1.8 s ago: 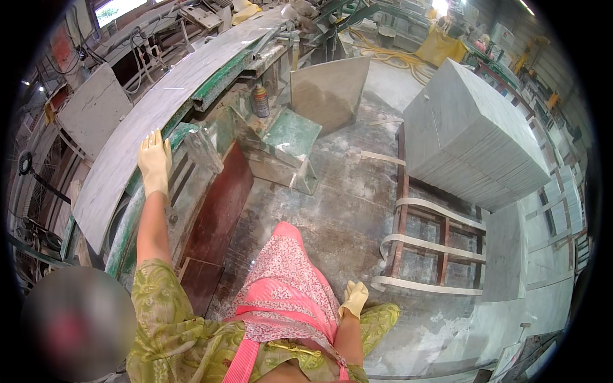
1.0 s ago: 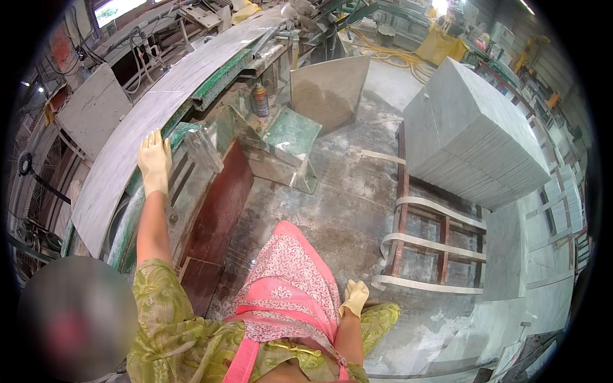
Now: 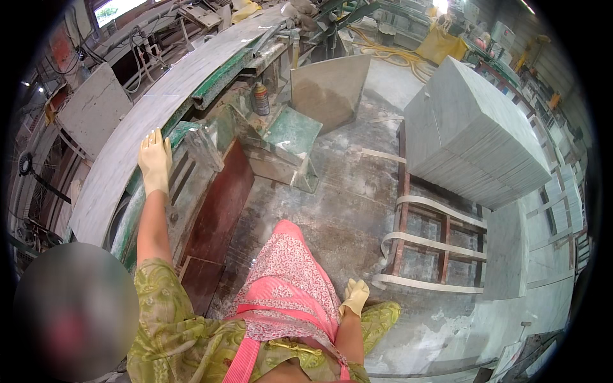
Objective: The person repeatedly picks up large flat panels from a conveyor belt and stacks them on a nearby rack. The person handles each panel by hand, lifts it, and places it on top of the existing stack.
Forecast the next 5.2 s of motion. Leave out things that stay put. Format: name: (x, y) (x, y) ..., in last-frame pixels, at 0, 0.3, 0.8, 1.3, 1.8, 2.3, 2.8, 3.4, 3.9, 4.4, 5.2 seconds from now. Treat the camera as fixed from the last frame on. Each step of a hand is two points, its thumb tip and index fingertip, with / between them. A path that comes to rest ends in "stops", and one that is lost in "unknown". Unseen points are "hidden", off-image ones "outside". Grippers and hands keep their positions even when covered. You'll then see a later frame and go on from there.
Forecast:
white marble panel: (110, 170) (110, 170) (110, 170) (110, 170) (110, 170) (102, 182) (101, 189) (106, 187) (99, 194) (109, 200) (110, 177)
left hand: (166, 138)/(156, 129) (165, 139)/(156, 129) (165, 139)/(156, 129) (166, 139)/(156, 129) (166, 142)/(156, 132) (107, 203)/(100, 202) (94, 243)/(82, 252) (111, 258)/(92, 255) (110, 259)/(96, 261) (108, 260)/(96, 260) (118, 292)/(109, 280)
right hand: (361, 281)/(356, 279) (361, 280)/(357, 279) (361, 280)/(355, 279) (362, 280)/(356, 279) (361, 280)/(356, 278) (366, 273)/(362, 272) (362, 273)/(359, 274) (357, 261)/(354, 261) (357, 240)/(354, 239) (380, 183)/(374, 178) (137, 101)/(145, 107)

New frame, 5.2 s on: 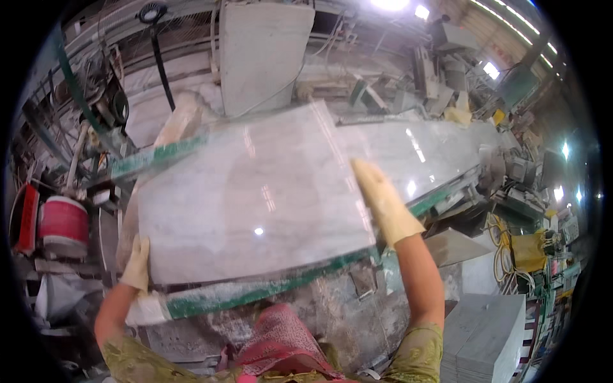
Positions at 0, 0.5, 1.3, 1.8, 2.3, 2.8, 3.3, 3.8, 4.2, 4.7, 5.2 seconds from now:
white marble panel: (254, 199) (240, 209) (421, 349) outside outside outside outside outside stops
left hand: (154, 260)/(149, 235) (132, 219)/(142, 218) (418, 182)/(413, 180) (478, 304)/(472, 312) (469, 371)/(466, 369) outside outside outside (391, 370)/(392, 357) (446, 350)/(435, 344) (441, 346)/(427, 344)
right hand: (362, 168)/(355, 170) (331, 174)/(324, 183) outside outside outside outside outside outside outside outside outside

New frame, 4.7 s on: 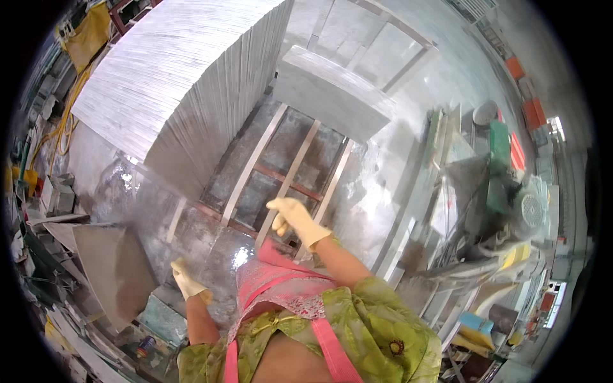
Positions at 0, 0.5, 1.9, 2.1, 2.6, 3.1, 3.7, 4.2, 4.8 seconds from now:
left hand: (178, 263)/(183, 257) (180, 265)/(190, 260) outside outside stops
right hand: (278, 202)/(272, 208) (353, 249)/(345, 251) (258, 292)/(258, 288) (233, 314)/(236, 306) (223, 325)/(224, 320) (234, 307)/(237, 304) (245, 304)/(248, 301) stops

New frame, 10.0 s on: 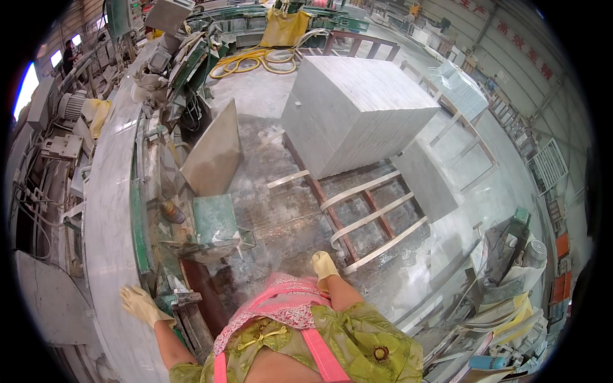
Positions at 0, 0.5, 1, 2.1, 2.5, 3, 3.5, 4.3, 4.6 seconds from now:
white marble panel: (113, 289) (113, 289) (113, 289) (113, 289) (113, 289) (132, 371) (141, 374) outside outside
left hand: (133, 287)/(124, 287) (133, 287)/(123, 288) (133, 287)/(122, 287) (148, 334)/(134, 334) outside outside outside outside outside
right hand: (315, 256)/(313, 259) (317, 258)/(315, 261) (319, 257)/(317, 260) (299, 250)/(298, 254) (280, 244)/(281, 251) (294, 242)/(295, 249) (298, 238)/(295, 242) (276, 241)/(277, 248) (210, 232)/(209, 236)

